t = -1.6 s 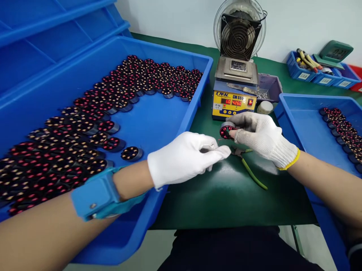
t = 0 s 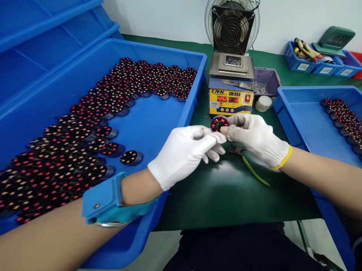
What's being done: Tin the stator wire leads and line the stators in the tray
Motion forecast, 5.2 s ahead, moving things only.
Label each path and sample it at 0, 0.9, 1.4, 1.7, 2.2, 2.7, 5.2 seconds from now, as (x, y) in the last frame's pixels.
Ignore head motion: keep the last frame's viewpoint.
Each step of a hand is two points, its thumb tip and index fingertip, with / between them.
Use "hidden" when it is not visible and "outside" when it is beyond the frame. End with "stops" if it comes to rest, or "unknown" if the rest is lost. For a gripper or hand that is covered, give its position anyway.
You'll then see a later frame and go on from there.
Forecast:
black stator with red windings: (220, 125) (225, 121) (243, 39) (238, 47) (236, 51) (204, 103) (318, 109)
left hand: (225, 136)/(221, 146) (217, 140)/(220, 146) (233, 165)/(223, 172) (231, 169)/(225, 171) (233, 168)/(228, 167) (212, 118)/(205, 110) unknown
right hand: (219, 129)/(224, 130) (223, 129)/(229, 127) (251, 33)/(259, 51) (241, 53)/(244, 44) (240, 57)/(243, 44) (200, 109)/(207, 97) (322, 109)/(309, 106)

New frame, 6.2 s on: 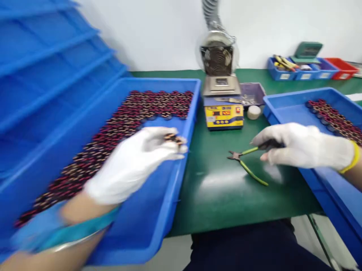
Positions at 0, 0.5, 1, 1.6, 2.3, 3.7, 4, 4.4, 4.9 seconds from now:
black stator with copper windings: hidden (210, 141) (217, 163) (221, 171) (219, 165) (224, 140) (223, 135) (221, 130) (218, 129)
right hand: (264, 151)/(255, 141) (222, 150)/(212, 138) unknown

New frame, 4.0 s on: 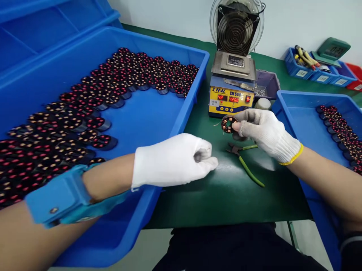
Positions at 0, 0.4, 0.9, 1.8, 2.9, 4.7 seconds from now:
black stator with copper windings: (228, 125) (227, 119) (225, 117) (226, 125) (226, 121) hidden
left hand: (225, 160)/(206, 165) (222, 126)/(207, 131) (234, 147)/(215, 139) (219, 121)/(211, 138) unknown
right hand: (231, 128)/(233, 125) (228, 120)/(233, 125) (226, 117)/(230, 122) (222, 130)/(227, 128) (223, 130)/(232, 126) unknown

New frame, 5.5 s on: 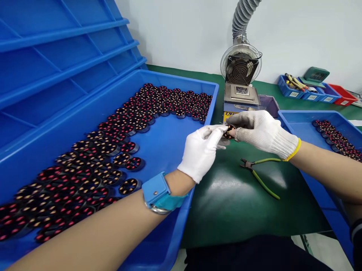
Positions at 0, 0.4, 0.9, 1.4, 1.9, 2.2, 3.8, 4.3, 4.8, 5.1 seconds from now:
black stator with copper windings: (229, 132) (247, 83) (244, 81) (247, 81) (249, 81) (248, 85) (357, 162) hidden hidden hidden
black stator with red windings: (135, 163) (135, 163) (135, 163) (135, 163) (135, 163) (135, 163) (135, 163) (135, 163) (161, 143) (222, 129)
left hand: (227, 126)/(227, 128) (243, 140)/(233, 129) (245, 148)/(238, 139) (246, 149)/(238, 140) (247, 152)/(239, 143) (246, 153)/(239, 144) unknown
right hand: (231, 132)/(224, 125) (249, 89)/(243, 80) (254, 83)/(248, 80) unknown

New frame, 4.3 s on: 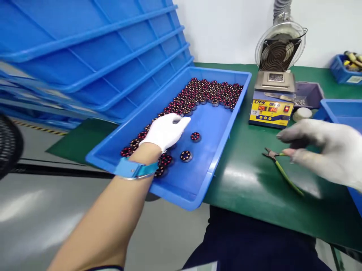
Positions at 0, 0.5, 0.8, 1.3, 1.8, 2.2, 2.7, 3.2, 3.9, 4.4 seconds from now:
black stator with red windings: (196, 137) (202, 121) (261, 112) (260, 127) (261, 129) (267, 125) (267, 127) (270, 123) (290, 79) (280, 65)
left hand: (196, 124)/(190, 129) (209, 119)/(206, 120) (260, 108)/(259, 108) (261, 134)/(259, 119) (256, 134)/(263, 121) (257, 136)/(249, 138) (261, 121)/(247, 129) (266, 131)/(251, 139) (272, 145)/(259, 153) (269, 154)/(257, 161)

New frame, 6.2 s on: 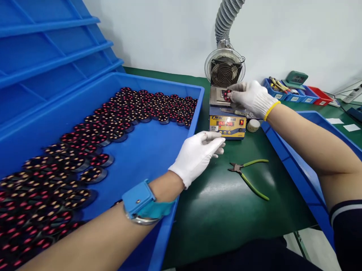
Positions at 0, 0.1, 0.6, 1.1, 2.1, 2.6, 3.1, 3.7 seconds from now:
black stator with red windings: (228, 95) (232, 87) (233, 88) (233, 88) (307, 133) hidden hidden hidden
black stator with copper windings: (118, 204) (118, 204) (118, 204) (118, 204) hidden hidden (156, 168) (224, 146)
left hand: (224, 138)/(221, 137) (226, 138)/(222, 138) (229, 141)/(226, 143) (230, 141)/(226, 143) unknown
right hand: (229, 96)/(227, 95) (233, 89)/(232, 88) (233, 89)/(234, 89) (234, 87)/(234, 87) (307, 135)/(303, 133) unknown

